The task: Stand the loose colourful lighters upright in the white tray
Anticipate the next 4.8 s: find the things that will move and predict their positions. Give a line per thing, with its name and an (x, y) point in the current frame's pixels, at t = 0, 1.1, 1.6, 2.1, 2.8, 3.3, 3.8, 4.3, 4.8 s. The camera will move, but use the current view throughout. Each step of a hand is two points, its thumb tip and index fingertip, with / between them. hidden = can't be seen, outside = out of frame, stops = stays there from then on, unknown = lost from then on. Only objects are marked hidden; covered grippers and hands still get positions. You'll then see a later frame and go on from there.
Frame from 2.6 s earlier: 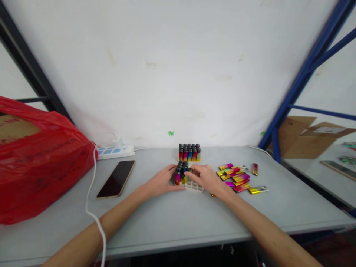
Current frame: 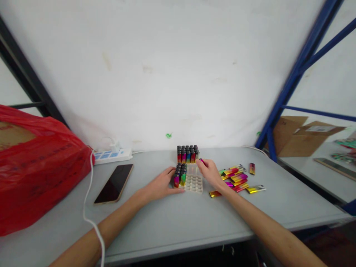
red and gold lighter: hidden hidden hidden hidden hidden (223, 161) (200, 157) (199, 159) (198, 159)
green and gold lighter: (224, 172) (224, 172) (224, 172) (224, 172) (212, 169) (209, 169) (209, 169) hidden hidden

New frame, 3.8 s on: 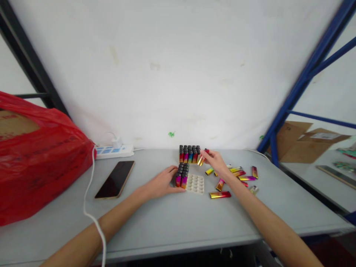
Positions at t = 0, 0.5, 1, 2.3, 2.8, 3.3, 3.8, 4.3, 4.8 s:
red and gold lighter: (203, 157) (203, 159) (201, 159) (193, 170) stops
green and gold lighter: (210, 171) hidden hidden (212, 169) (211, 162) (207, 160) (207, 163) (200, 170) (193, 172)
right hand: (201, 150)/(202, 157) (199, 154)/(205, 166) (196, 160)/(198, 168) (209, 167)/(205, 167) (211, 163)/(211, 162) (206, 153)/(204, 159) (199, 159)/(206, 169) (195, 164)/(200, 171) (190, 173)/(194, 175)

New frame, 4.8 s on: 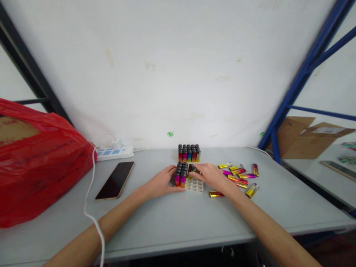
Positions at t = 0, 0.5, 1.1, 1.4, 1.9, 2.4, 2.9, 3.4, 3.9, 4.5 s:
silver and gold lighter: (225, 165) (225, 165) (212, 156) (207, 165) (203, 164) (197, 175) (190, 176) stops
pink and gold lighter: (248, 176) (248, 176) (248, 176) (248, 176) (248, 176) (248, 176) (248, 176) (248, 176) (246, 172) (242, 170)
red and gold lighter: (217, 194) (217, 194) (217, 194) (217, 194) (217, 194) (217, 194) (217, 194) (217, 194) (219, 184) (221, 180)
right hand: (188, 173)/(193, 174) (220, 161)/(212, 158) (210, 154)/(212, 156) (203, 154)/(204, 164) (197, 162)/(204, 170) (192, 168)/(198, 174) (187, 173)/(192, 177) (193, 177)/(197, 174) (220, 178)/(216, 167) (244, 173)/(238, 171)

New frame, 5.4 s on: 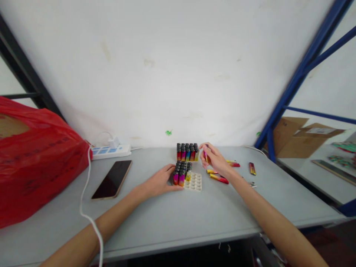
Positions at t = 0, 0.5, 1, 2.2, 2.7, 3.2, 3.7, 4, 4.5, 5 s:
pink and gold lighter: (205, 155) (203, 163) (197, 172) (188, 177) (188, 177) (188, 177) (188, 177) (188, 177) hidden hidden
pink and gold lighter: hidden (223, 168) (223, 168) (218, 166) (207, 163) (208, 159) (207, 162) (197, 174) (188, 179) (187, 180)
right hand: (203, 146)/(201, 151) (199, 154)/(204, 168) (192, 168)/(195, 171) (216, 164)/(217, 165) (203, 158)/(207, 164) (200, 156)/(205, 166) (199, 159)/(204, 168) (195, 167)/(198, 173) (184, 183)/(194, 187) (225, 159)/(218, 155)

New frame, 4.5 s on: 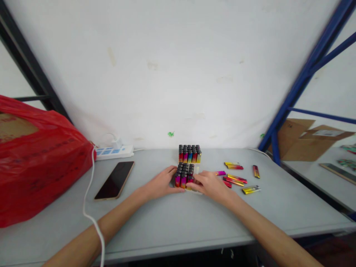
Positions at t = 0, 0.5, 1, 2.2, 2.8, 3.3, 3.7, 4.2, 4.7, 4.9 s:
silver and gold lighter: (231, 164) (231, 164) (224, 159) (211, 163) (199, 169) (197, 170) stops
red and gold lighter: (256, 171) (256, 171) (256, 171) (256, 171) (256, 171) (256, 171) (256, 171) (241, 167) (226, 169) (228, 166)
silver and gold lighter: (251, 190) (251, 190) (251, 190) (251, 190) (251, 190) (251, 190) (249, 189) (247, 188) (234, 182) (233, 182)
left hand: (185, 192)/(185, 175) (185, 192)/(184, 173) (185, 191)/(184, 174) (185, 191)/(181, 178) (185, 191)/(181, 176) (184, 190)/(183, 170) stops
right hand: (185, 186)/(196, 189) (227, 161)/(220, 157) (222, 162)/(221, 162) (204, 159)/(211, 170) (196, 165)/(200, 171) (193, 172)/(195, 173) (234, 189)/(234, 172) (238, 167)/(237, 157) (222, 161)/(219, 163) (222, 168)/(222, 166)

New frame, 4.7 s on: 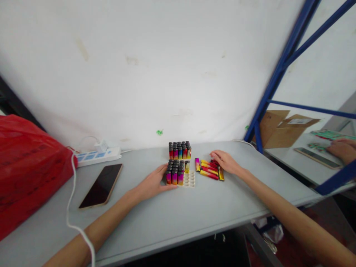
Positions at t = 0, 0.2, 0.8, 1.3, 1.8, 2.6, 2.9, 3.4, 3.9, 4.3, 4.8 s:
red and gold lighter: (215, 162) (216, 159) (204, 145) (198, 154) (196, 160) (187, 169) stops
red and gold lighter: hidden hidden hidden hidden hidden (207, 167) (210, 165) (210, 150) (204, 155) (201, 158) (196, 165)
right hand: (212, 154)/(209, 157) (212, 161)/(212, 159) (201, 146)/(201, 146) (190, 150)/(199, 161) (191, 158)/(195, 163) (198, 158)/(200, 163) (206, 166)/(206, 164) (207, 148)/(208, 156) (198, 151)/(199, 159) (193, 156)/(201, 166) (190, 161)/(196, 168)

